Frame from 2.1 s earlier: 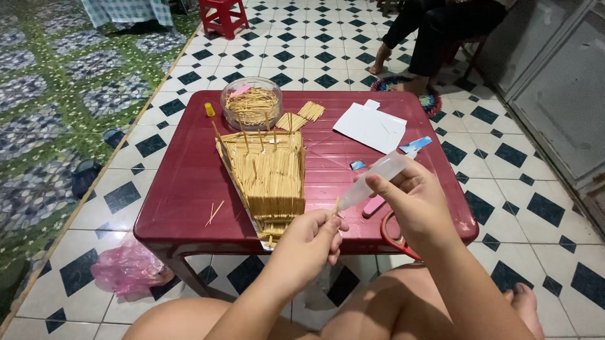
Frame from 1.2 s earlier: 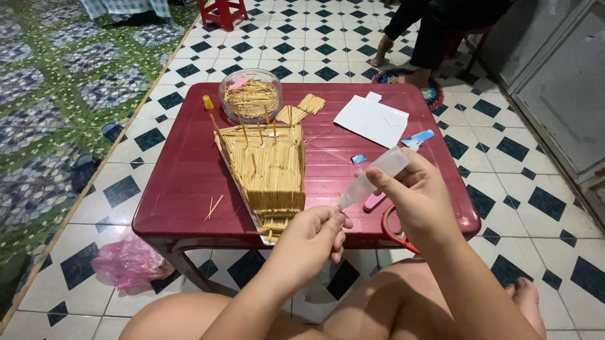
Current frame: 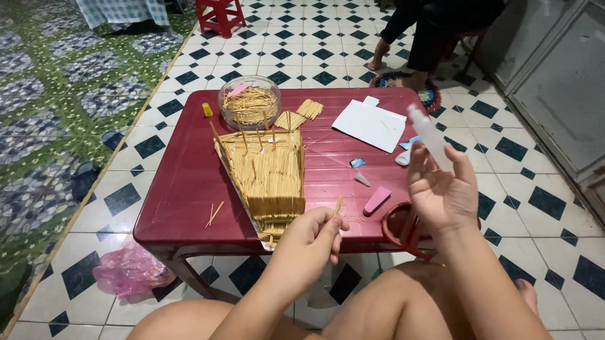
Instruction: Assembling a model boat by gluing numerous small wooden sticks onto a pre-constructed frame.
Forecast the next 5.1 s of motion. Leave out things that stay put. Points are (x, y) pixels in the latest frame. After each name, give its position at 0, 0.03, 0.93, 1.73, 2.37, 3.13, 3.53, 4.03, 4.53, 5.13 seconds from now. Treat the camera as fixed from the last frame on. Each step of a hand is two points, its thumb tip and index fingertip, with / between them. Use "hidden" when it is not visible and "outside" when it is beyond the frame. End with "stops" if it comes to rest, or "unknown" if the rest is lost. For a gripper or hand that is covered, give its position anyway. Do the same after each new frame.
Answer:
translucent plastic glue bottle: (430, 138) (433, 139) (392, 159) stops
left hand: (336, 220)/(348, 232) (335, 220)/(348, 232) (332, 221)/(343, 232) (340, 220)/(352, 234) (341, 221)/(356, 226) (333, 224)/(350, 229) (335, 225)/(350, 230) (335, 222)/(351, 225) (330, 220)/(343, 218) (329, 226)/(333, 223)
right hand: (447, 148)/(425, 144) (448, 149)/(424, 142) (388, 175)/(396, 159) (353, 193)/(341, 198) (348, 198)/(344, 202) (350, 194)/(345, 186) (346, 201)/(342, 193) (342, 203)/(342, 210) (338, 203)/(336, 210) (335, 205)/(334, 212)

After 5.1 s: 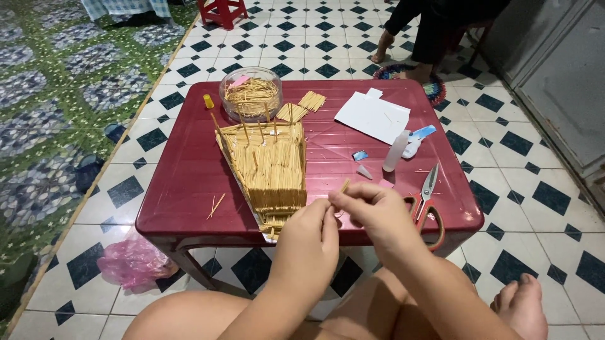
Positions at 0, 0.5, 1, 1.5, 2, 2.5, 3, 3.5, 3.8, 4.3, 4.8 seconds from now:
left hand: (330, 218)/(334, 216) (339, 211)/(349, 225) (340, 213)/(352, 225) (331, 211)/(341, 224) (330, 207)/(341, 227) (337, 206)/(347, 227) (338, 210)/(345, 231) (336, 207)/(345, 227) (338, 213)/(348, 232) (328, 215)/(340, 227) (330, 219)/(336, 224)
right hand: (336, 198)/(335, 204) (353, 202)/(346, 201) (344, 200)/(344, 204) (340, 200)/(335, 201) (337, 203)/(332, 205) (348, 195)/(349, 203) (353, 187)/(345, 189) (341, 196)/(343, 208) (345, 196)/(340, 202) (344, 197)/(339, 197) (343, 198)/(338, 205)

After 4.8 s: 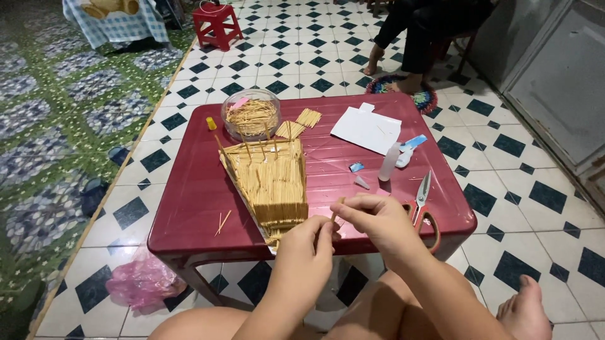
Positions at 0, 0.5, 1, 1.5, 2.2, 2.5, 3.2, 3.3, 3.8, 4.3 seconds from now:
small bunch of thin wooden sticks: (335, 213) (339, 215) (340, 219) (337, 226) (315, 239) (312, 238) (314, 234) (314, 233) (319, 238) (315, 236)
left hand: (328, 230)/(335, 234) (339, 243)/(336, 233) (341, 247)/(339, 227) (335, 233)/(347, 249) (310, 255)/(323, 269) (311, 258)/(321, 270) (313, 254)/(321, 265) (313, 253)/(320, 264) (316, 252)/(323, 266) (311, 253)/(326, 267)
right hand: (340, 209)/(336, 216) (339, 213)/(341, 223) (343, 209)/(337, 218) (340, 214)/(332, 223) (325, 225)/(323, 237) (313, 235)/(310, 245) (321, 236)/(313, 247) (325, 230)/(316, 245) (323, 243)/(310, 246) (320, 242)/(311, 246)

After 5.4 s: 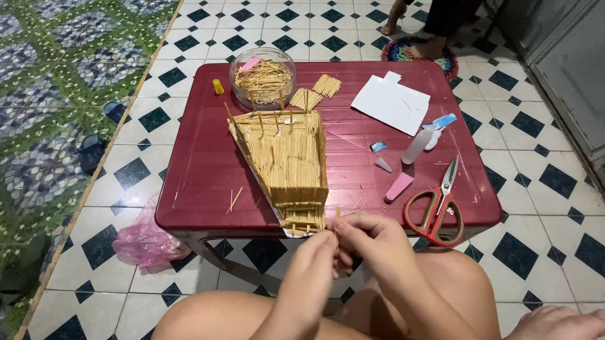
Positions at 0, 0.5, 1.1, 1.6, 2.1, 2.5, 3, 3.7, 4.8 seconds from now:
small bunch of thin wooden sticks: (337, 220) (340, 222) (321, 228) (320, 222) (316, 214) (314, 212) (315, 210) (319, 212) (317, 220)
left hand: (329, 241)/(349, 252) (333, 241)/(345, 255) (325, 245)/(327, 242) (321, 242)/(323, 250) (316, 235)/(315, 238) (316, 232)/(316, 233) (315, 229)/(317, 235) (312, 230)/(326, 235) (318, 238)/(322, 241)
right hand: (339, 226)/(327, 232) (341, 228)/(328, 232) (326, 227)/(323, 231) (325, 215)/(322, 227) (322, 207)/(316, 218) (319, 207)/(316, 219) (320, 208)/(317, 219) (323, 208)/(316, 219) (321, 218)/(318, 226)

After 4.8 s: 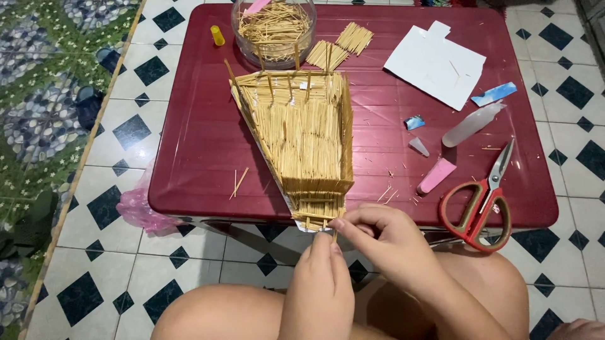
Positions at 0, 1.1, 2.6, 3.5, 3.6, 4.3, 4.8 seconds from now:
small bunch of thin wooden sticks: (336, 229) (328, 223) (302, 212) (301, 211) (300, 211) (296, 206) (299, 206)
left hand: (336, 253)/(340, 255) (331, 249)/(333, 251) (306, 240)/(308, 244) (304, 242)/(305, 245) (303, 241)/(305, 242) (299, 231)/(304, 234) (302, 233)/(307, 233)
right hand: (341, 228)/(336, 236) (338, 222)/(333, 226) (342, 237)/(340, 216) (343, 232)/(342, 222) (343, 232)/(342, 222) (344, 235)/(341, 222) (344, 238)/(333, 222)

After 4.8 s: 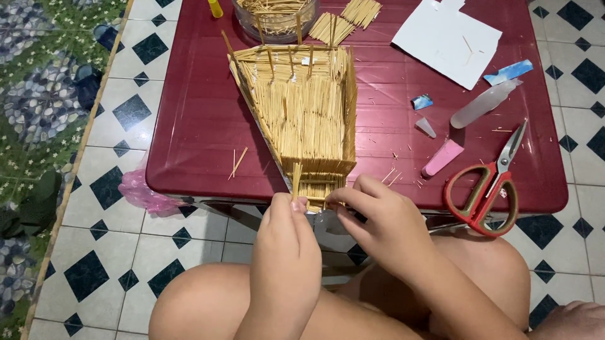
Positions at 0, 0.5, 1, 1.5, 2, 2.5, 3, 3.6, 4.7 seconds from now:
right hand: (343, 216)/(332, 199) (343, 213)/(332, 199) (343, 213)/(331, 198) (345, 215)/(332, 198) (345, 216)/(332, 199) (347, 217)/(334, 198) (347, 218)/(334, 199) (343, 209)/(334, 202) (353, 193)/(336, 195)

